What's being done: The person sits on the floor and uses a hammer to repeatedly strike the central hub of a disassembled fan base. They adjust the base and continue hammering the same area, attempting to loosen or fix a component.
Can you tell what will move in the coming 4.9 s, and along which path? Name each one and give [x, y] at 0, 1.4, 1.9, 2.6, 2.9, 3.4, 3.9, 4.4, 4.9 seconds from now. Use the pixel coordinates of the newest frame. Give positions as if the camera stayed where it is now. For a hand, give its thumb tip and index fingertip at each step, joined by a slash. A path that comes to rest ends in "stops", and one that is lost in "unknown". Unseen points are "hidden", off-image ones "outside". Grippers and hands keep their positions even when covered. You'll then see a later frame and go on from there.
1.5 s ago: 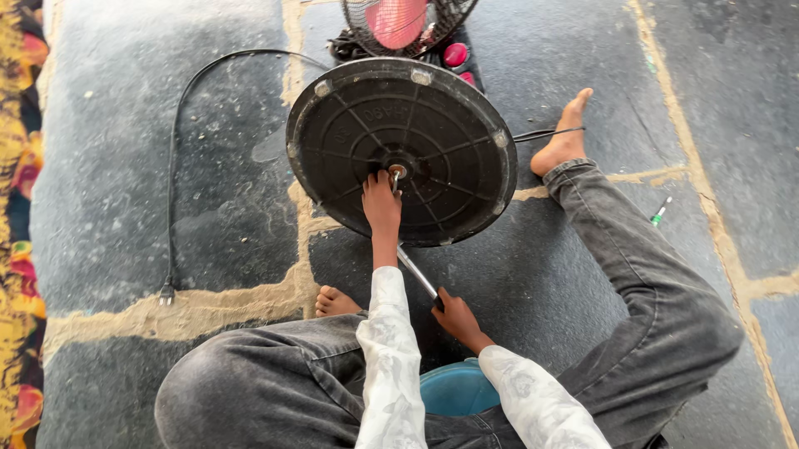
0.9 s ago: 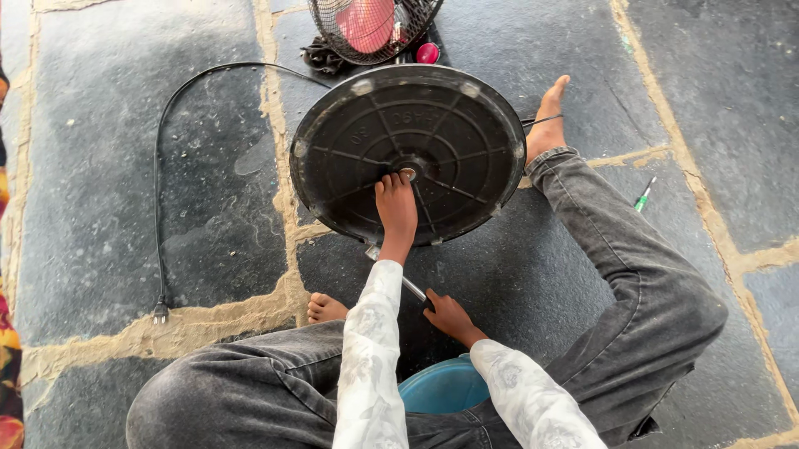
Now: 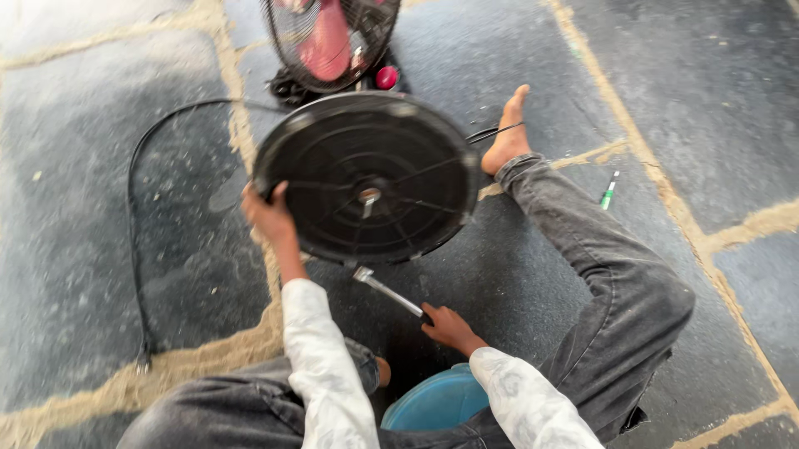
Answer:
black and pink pedestal fan with round base: [367, 172] [318, 171] [332, 186] [310, 200] [315, 192] [311, 191] [295, 205] [303, 202] [298, 196]
steel claw hammer with black grip: [404, 303] [517, 251] [514, 244] [499, 254] [494, 253] [477, 255] [475, 255] [474, 258] [463, 262]
left hand: [284, 183]/[253, 183] [405, 201]/[354, 196] [431, 214]/[385, 210] [355, 151]/[303, 163] [381, 150]/[327, 159] [373, 151]/[314, 155] [346, 173]/[291, 175] [364, 161]/[311, 170] [358, 154]/[293, 158]
right hand: [423, 325]/[421, 306] [490, 270]/[499, 268] [486, 267]/[496, 266] [478, 274]/[486, 274] [472, 278]/[480, 278] [461, 282]/[467, 282] [457, 283]/[464, 282] [459, 286]/[465, 284] [451, 296]/[457, 294]

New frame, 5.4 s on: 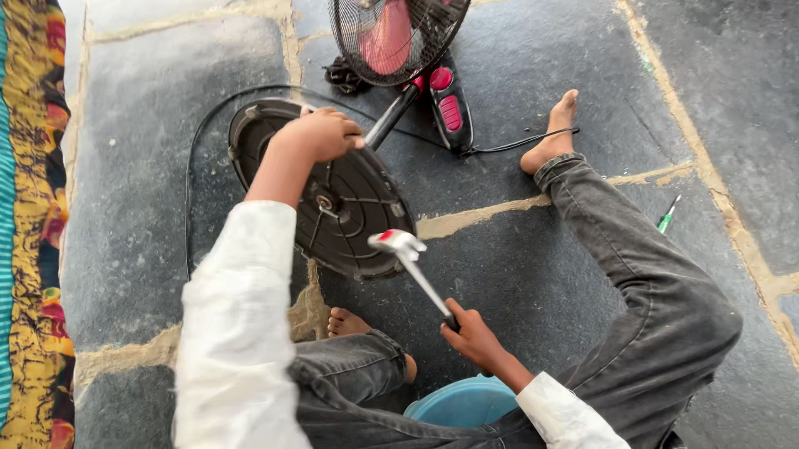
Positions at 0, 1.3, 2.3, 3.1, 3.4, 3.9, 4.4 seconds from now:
steel claw hammer with black grip: [436, 299] [373, 292] [374, 276] [399, 270] [399, 268] [401, 249] [396, 240]
left hand: [368, 143]/[366, 133] [354, 128]/[337, 121] [361, 129]/[342, 119] [353, 138]/[336, 117] [353, 146]/[329, 124] [356, 145]/[337, 123] [366, 150]/[343, 133]
right hand: [442, 325]/[445, 314] [383, 318]/[387, 297] [377, 302]/[385, 288] [400, 296]/[406, 297] [400, 293]/[406, 296] [403, 271]/[419, 273] [403, 259]/[421, 244]

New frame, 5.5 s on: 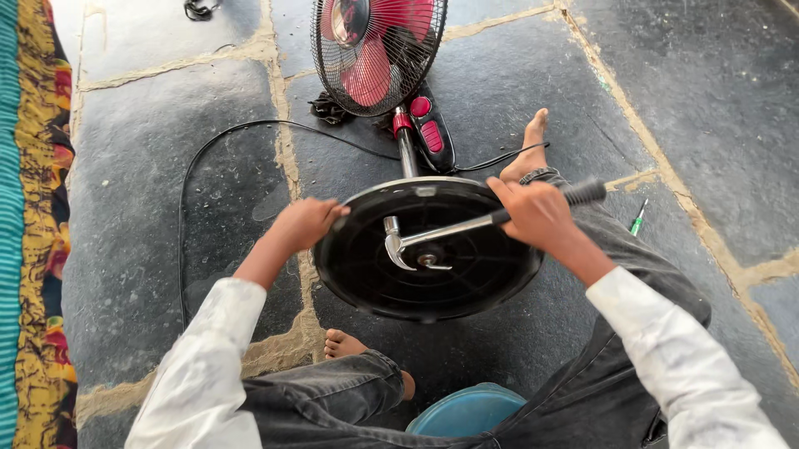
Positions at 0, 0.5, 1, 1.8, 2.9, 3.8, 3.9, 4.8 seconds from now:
black and pink pedestal fan with round base: [427, 239] [426, 240] [412, 241] [357, 243] [331, 233] [286, 230] [283, 224] [238, 192]
steel claw hammer with black grip: [481, 222] [501, 265] [493, 305] [454, 305] [396, 309] [356, 299] [363, 293] [271, 265]
left hand: [346, 209]/[333, 215] [337, 222]/[336, 210] [313, 232]/[325, 211] [310, 201]/[309, 167] [317, 192]/[311, 171] [313, 204]/[328, 183] [313, 199]/[324, 179] [248, 158]/[256, 149]
right hand: [503, 215]/[492, 180] [521, 276]/[524, 270] [501, 334]/[518, 337] [464, 323]/[477, 325] [402, 329]/[414, 331] [363, 321]/[379, 325] [368, 320]/[380, 325] [268, 283]/[286, 294]

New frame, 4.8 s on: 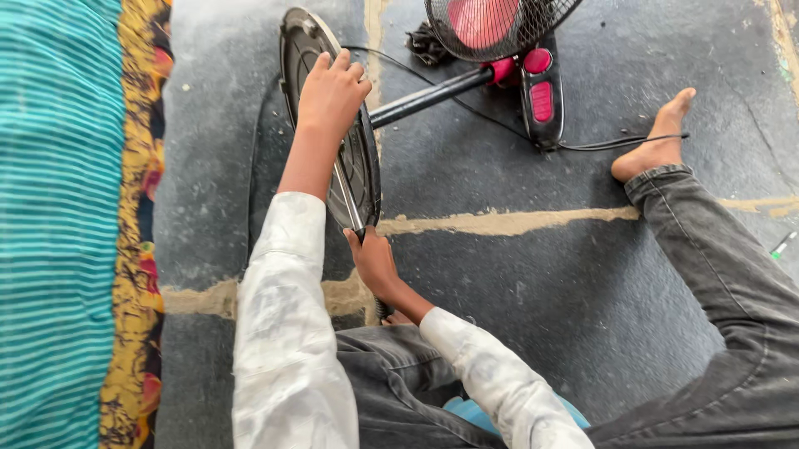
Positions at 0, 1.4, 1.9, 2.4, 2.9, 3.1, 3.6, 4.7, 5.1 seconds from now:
black and pink pedestal fan with round base: [335, 131] [363, 150] [447, 210] [421, 202] [446, 203] [468, 210] [450, 201] [419, 203] [424, 203]
steel claw hammer with black grip: [353, 215] [426, 275] [524, 306] [509, 270] [538, 287] [554, 283] [546, 293] [483, 291] [528, 291]
left hand: [352, 94]/[362, 85] [415, 203]/[409, 201] [528, 214]/[521, 215] [428, 159]/[426, 134] [443, 140]/[425, 119] [445, 157]/[439, 132] [400, 143]/[401, 121] [449, 154]/[464, 114] [439, 147]/[445, 126]
right hand: [348, 233]/[362, 247] [434, 298]/[451, 304] [531, 338]/[544, 344] [526, 304]/[537, 306] [548, 321]/[563, 329] [561, 318]/[573, 324] [554, 325]/[561, 328] [482, 305]/[490, 303] [513, 311]/[525, 322]

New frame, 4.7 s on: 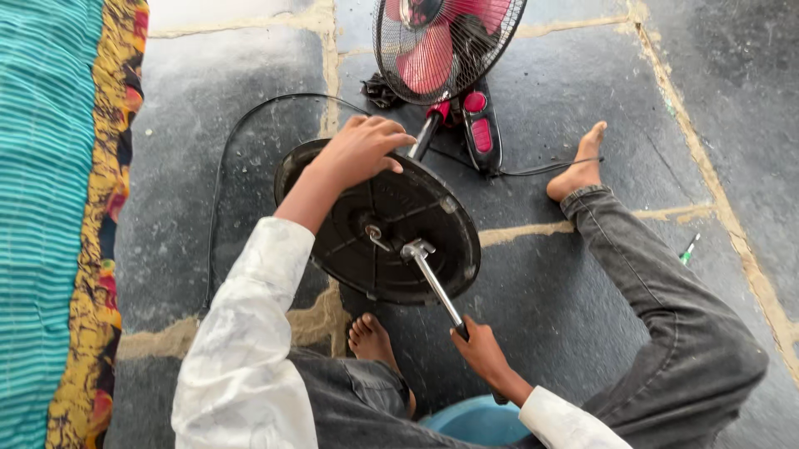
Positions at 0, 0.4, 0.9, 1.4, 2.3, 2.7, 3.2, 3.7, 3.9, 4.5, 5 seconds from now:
black and pink pedestal fan with round base: [378, 216] [383, 216] [375, 212] [340, 200] [345, 197] [336, 197] [314, 174] [285, 144] [266, 142] [267, 121] [275, 131]
steel claw hammer with black grip: [446, 302] [484, 295] [417, 291] [431, 298] [386, 303] [419, 294] [342, 252] [370, 315] [371, 323] [374, 318] [384, 301]
left hand: [402, 170]/[413, 135] [393, 165]/[397, 146] [340, 141]/[332, 107] [375, 194]/[413, 154] [385, 173]/[391, 139] [370, 163]/[377, 151] [285, 105]/[296, 90] [299, 148]/[314, 143] [292, 158]/[294, 157] [280, 135]/[283, 135] [301, 143]/[299, 140]
right hand: [445, 315]/[453, 313] [471, 314]/[483, 324] [434, 323]/[442, 321] [438, 322]/[447, 323] [404, 327]/[413, 325] [423, 315]/[430, 321] [347, 281]/[356, 277] [384, 342]/[396, 340] [383, 352]/[392, 352] [387, 347]/[398, 350] [395, 332]/[403, 335]

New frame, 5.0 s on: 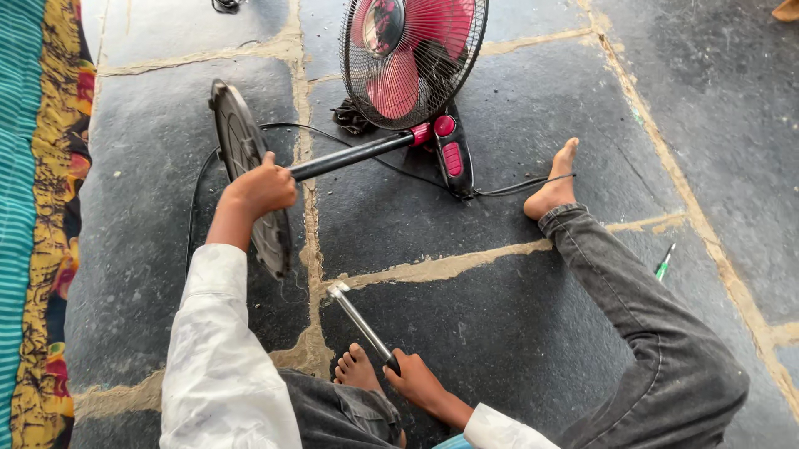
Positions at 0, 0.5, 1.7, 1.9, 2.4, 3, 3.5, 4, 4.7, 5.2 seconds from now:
black and pink pedestal fan with round base: [253, 177] [333, 202] [375, 224] [385, 218] [386, 222] [379, 219] [380, 223] [378, 216] [379, 215] [373, 218]
steel claw hammer with black grip: [373, 338] [445, 345] [458, 325] [456, 316] [435, 291] [477, 299] [447, 322] [436, 328] [439, 298] [425, 293]
left hand: [280, 187]/[278, 183] [392, 210]/[390, 211] [400, 180]/[408, 164] [365, 167]/[360, 140] [353, 158]/[352, 148] [347, 151]/[341, 148] [350, 153]/[346, 146] [349, 153]/[345, 145] [345, 156]/[341, 151] [339, 153]/[335, 146]
right hand: [387, 370]/[395, 372] [456, 375]/[467, 382] [456, 364]/[474, 364] [459, 346]/[469, 349] [438, 322]/[448, 324] [452, 314]/[459, 323] [450, 343]/[464, 345] [441, 352]/[449, 351] [441, 333]/[446, 334] [436, 325]/[435, 323]

